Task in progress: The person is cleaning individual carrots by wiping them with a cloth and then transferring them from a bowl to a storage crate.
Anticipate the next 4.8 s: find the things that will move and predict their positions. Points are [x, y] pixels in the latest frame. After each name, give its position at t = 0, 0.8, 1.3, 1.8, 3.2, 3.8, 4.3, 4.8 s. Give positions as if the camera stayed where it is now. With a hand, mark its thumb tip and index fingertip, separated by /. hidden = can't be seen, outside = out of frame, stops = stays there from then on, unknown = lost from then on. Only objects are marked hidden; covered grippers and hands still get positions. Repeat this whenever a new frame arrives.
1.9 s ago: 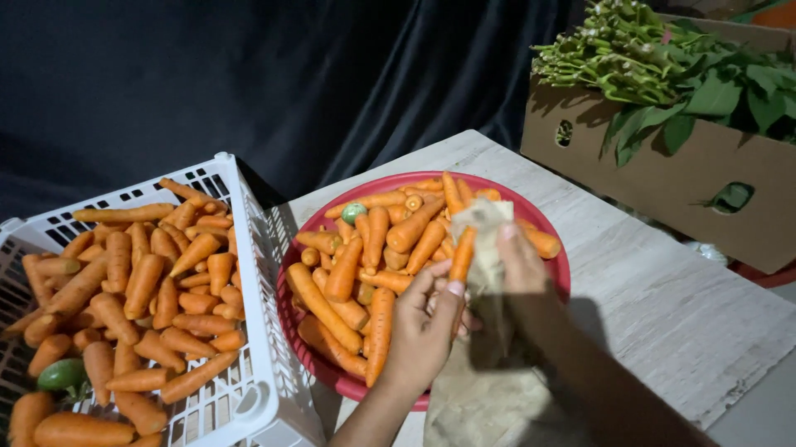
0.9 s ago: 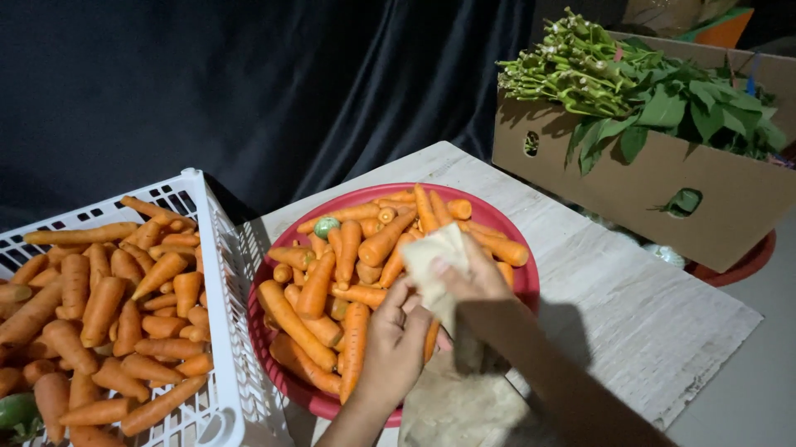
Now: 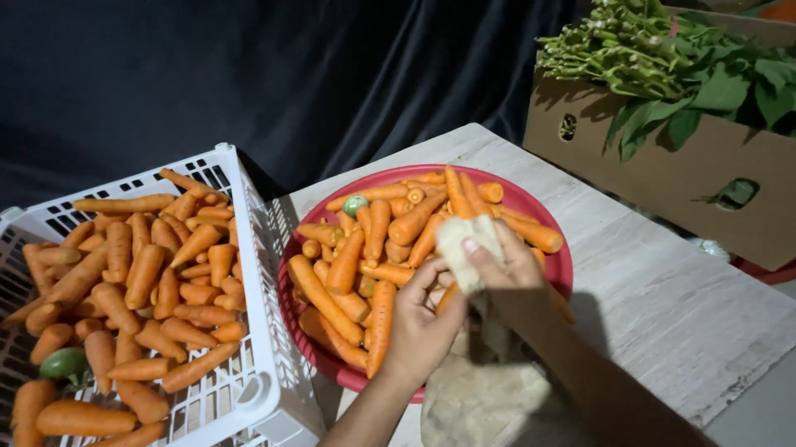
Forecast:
long slender carrot: [449, 296] [466, 267] [460, 282] [456, 253] [467, 275] [467, 260] [477, 265] [458, 275]
left hand: [467, 289]/[469, 266] [465, 280]/[464, 263] [474, 294]/[464, 253] [456, 278]/[458, 253] [468, 293]/[468, 249] [468, 290]/[463, 252] [477, 304]/[473, 260] [467, 287]/[463, 260]
right hand: [473, 243]/[469, 237] [485, 234]/[459, 241] [486, 232]/[474, 219] [473, 278]/[465, 250] [489, 240]/[496, 196] [502, 231]/[488, 211] [509, 219]/[489, 215] [478, 249]/[486, 196]

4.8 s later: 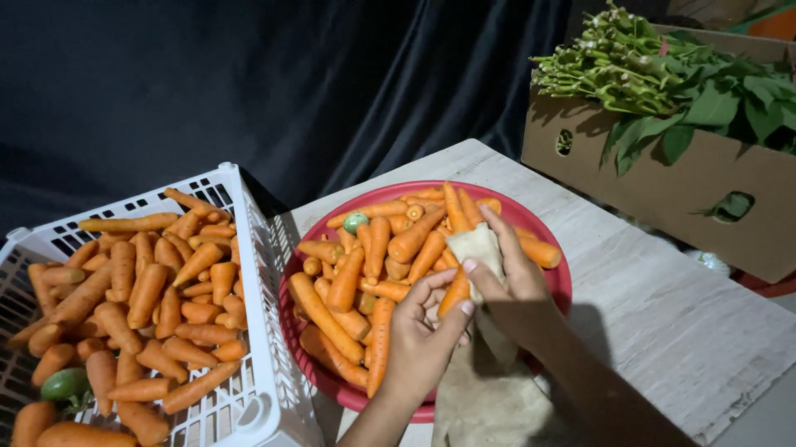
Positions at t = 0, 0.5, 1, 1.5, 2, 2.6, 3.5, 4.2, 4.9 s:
beige wiping cloth: [488, 366] [494, 348] [487, 357] [475, 377] [470, 379] [473, 366] [502, 375] [459, 391] [476, 404]
long slender carrot: [456, 288] [476, 279] [479, 266] [458, 254] [423, 275] [424, 278] [469, 292] [508, 210] [535, 237]
left hand: [466, 300]/[462, 273] [464, 303]/[469, 275] [456, 296]/[464, 277] [440, 291]/[452, 284] [444, 283]/[421, 292] [428, 271]/[425, 254] [447, 283]/[454, 262] [505, 215]/[513, 193] [524, 233]/[529, 234]
right hand: [476, 262]/[483, 209] [520, 224]/[505, 226] [505, 247]/[470, 267] [444, 294]/[458, 301] [452, 318]/[469, 318] [442, 301]/[459, 265] [494, 254]/[505, 229] [426, 306]/[432, 317] [430, 303]/[411, 283]

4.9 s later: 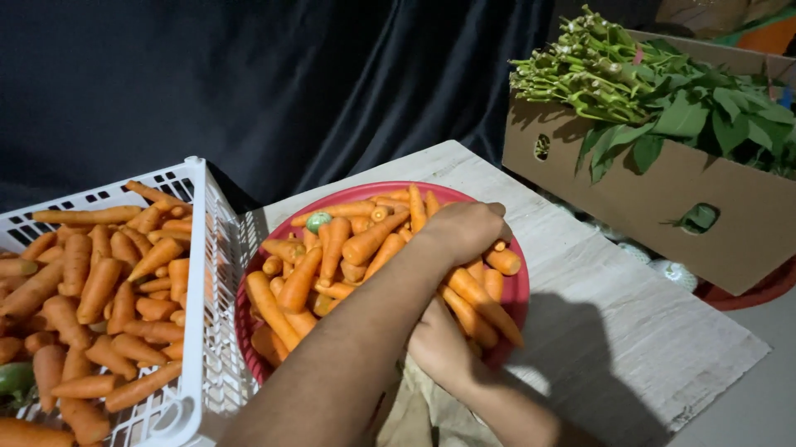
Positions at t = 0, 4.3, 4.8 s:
beige wiping cloth: [425, 410] hidden [442, 326]
thick tapered carrot: hidden outside [384, 266]
small round green eggplant: [12, 379] hidden [319, 320]
left hand: [489, 238]/[495, 239] outside [334, 332]/[336, 298]

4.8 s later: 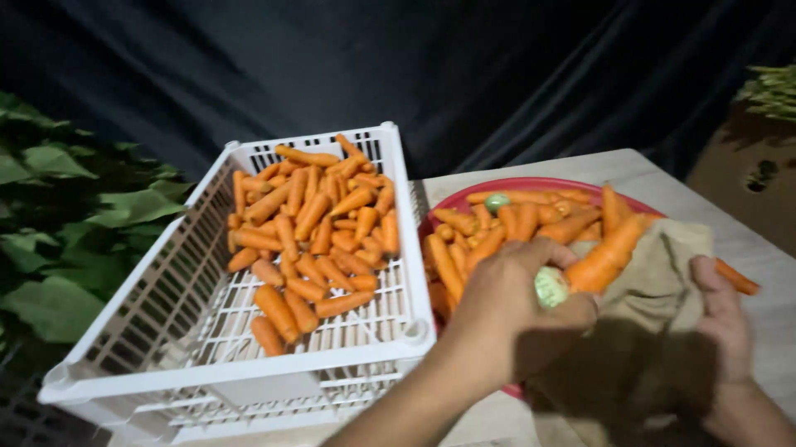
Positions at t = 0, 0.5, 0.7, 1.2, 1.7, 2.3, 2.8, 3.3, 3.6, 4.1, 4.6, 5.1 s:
beige wiping cloth: [634, 335] [604, 373] [611, 379] [606, 379] [632, 376] [624, 380] [628, 384] [625, 383] [621, 382] [618, 392] [625, 381] [628, 390]
thick tapered carrot: [607, 256] [632, 249] [620, 287] [628, 257] [636, 294] [634, 302] [627, 283] [628, 298] [630, 302] [627, 312] [624, 299] [636, 312]
small round green eggplant: [551, 287] [586, 306] [575, 314] [576, 315] [581, 320] [590, 324] [580, 317] [580, 320] [584, 324] [588, 328] [575, 318] [590, 326]
left hand: [590, 300]/[573, 272] [634, 326]/[617, 278] [626, 329]/[613, 278] [624, 327]/[602, 293] [636, 338]/[618, 296] [639, 341]/[626, 298] [622, 319]/[609, 284] [630, 338]/[621, 296] [639, 344]/[630, 293] [648, 351]/[641, 300] [603, 332]/[611, 289] [646, 345]/[639, 299]
right hand: [698, 262]/[640, 239] [616, 284]/[641, 231] [649, 268]/[614, 260] [632, 284]/[645, 234] [690, 252]/[626, 254] [664, 261]/[634, 281] [656, 278]/[638, 233] [656, 262]/[615, 258] [664, 263]/[626, 256] [649, 274]/[606, 271] [666, 262]/[613, 272] [660, 260]/[618, 276]

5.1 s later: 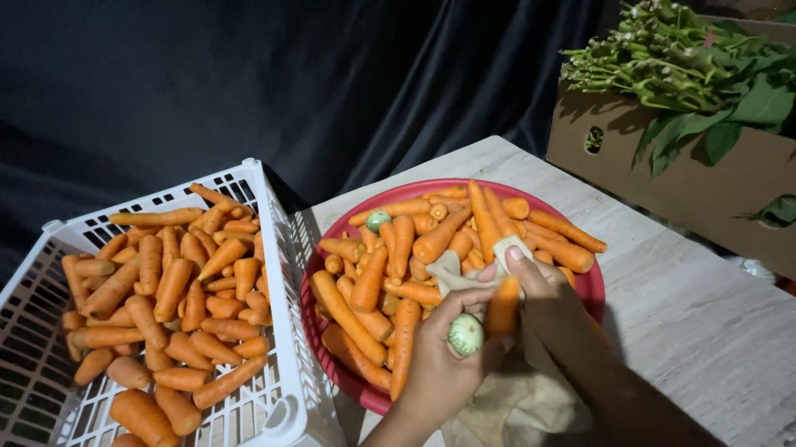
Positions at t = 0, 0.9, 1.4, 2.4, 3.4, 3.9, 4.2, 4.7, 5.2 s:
beige wiping cloth: [512, 385] [512, 385] [509, 380] [505, 389] [495, 387] [494, 384] [492, 384] stops
thick tapered carrot: [502, 307] [494, 309] [499, 303] [487, 306] [464, 294] [448, 289] [450, 296] [430, 287] [441, 291]
small round green eggplant: [465, 334] [459, 332] [462, 333] [451, 327] [433, 317] [423, 315] [425, 316] [415, 313] [418, 313]
left hand: [514, 339]/[499, 295] [501, 331]/[494, 287] [504, 334]/[497, 290] [491, 321]/[479, 284] [473, 308]/[454, 283] [458, 304]/[442, 279] [462, 308]/[444, 283] [445, 304]/[423, 278] [451, 303]/[432, 281]
right hand: [511, 250]/[484, 274] [509, 257]/[471, 270] [505, 252]/[472, 272] [495, 263]/[464, 263] [479, 287]/[449, 261] [478, 292]/[445, 261] [475, 295]/[445, 267] [476, 309]/[444, 289] [472, 297]/[446, 276]

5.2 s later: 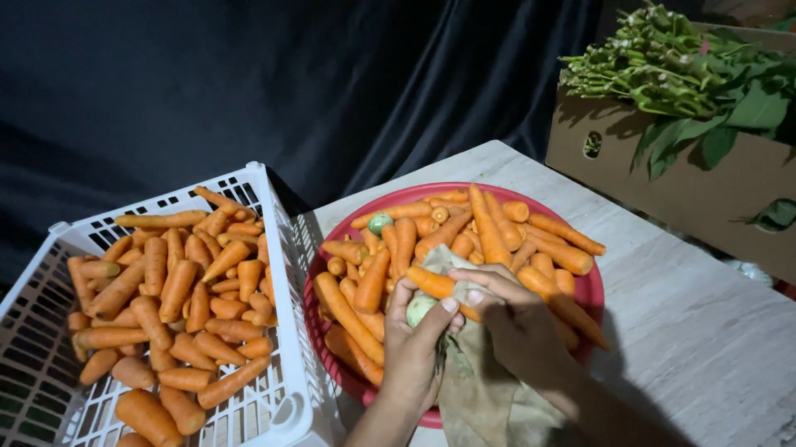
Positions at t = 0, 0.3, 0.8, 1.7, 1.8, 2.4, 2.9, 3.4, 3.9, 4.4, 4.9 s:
beige wiping cloth: [490, 379] [489, 376] [491, 370] [491, 379] [493, 380] [501, 366] [502, 363] [499, 383] stops
thick tapered carrot: [444, 291] [453, 301] [446, 286] [454, 293] [458, 296] [481, 300] [486, 312] [499, 321] stops
small round green eggplant: [422, 312] [422, 312] [423, 311] [434, 316] [436, 319] [448, 319] [444, 320] [452, 329] stops
left hand: [454, 302]/[435, 281] [455, 300]/[442, 277] [452, 296]/[443, 270] [474, 304]/[463, 283] [477, 308]/[465, 282] [488, 313]/[473, 290] [478, 308]/[461, 274] [497, 329]/[487, 291] [493, 323]/[487, 285] [495, 322]/[490, 286] [497, 326]/[491, 290]
right hand: [475, 295]/[449, 276] [482, 286]/[460, 279] [488, 296]/[456, 274] [496, 282]/[478, 267] [494, 282]/[473, 268] [529, 257]/[522, 252] [528, 254]/[491, 247] [507, 264]/[473, 261] [491, 275]/[472, 272] [490, 283]/[464, 276] [513, 296]/[493, 265]

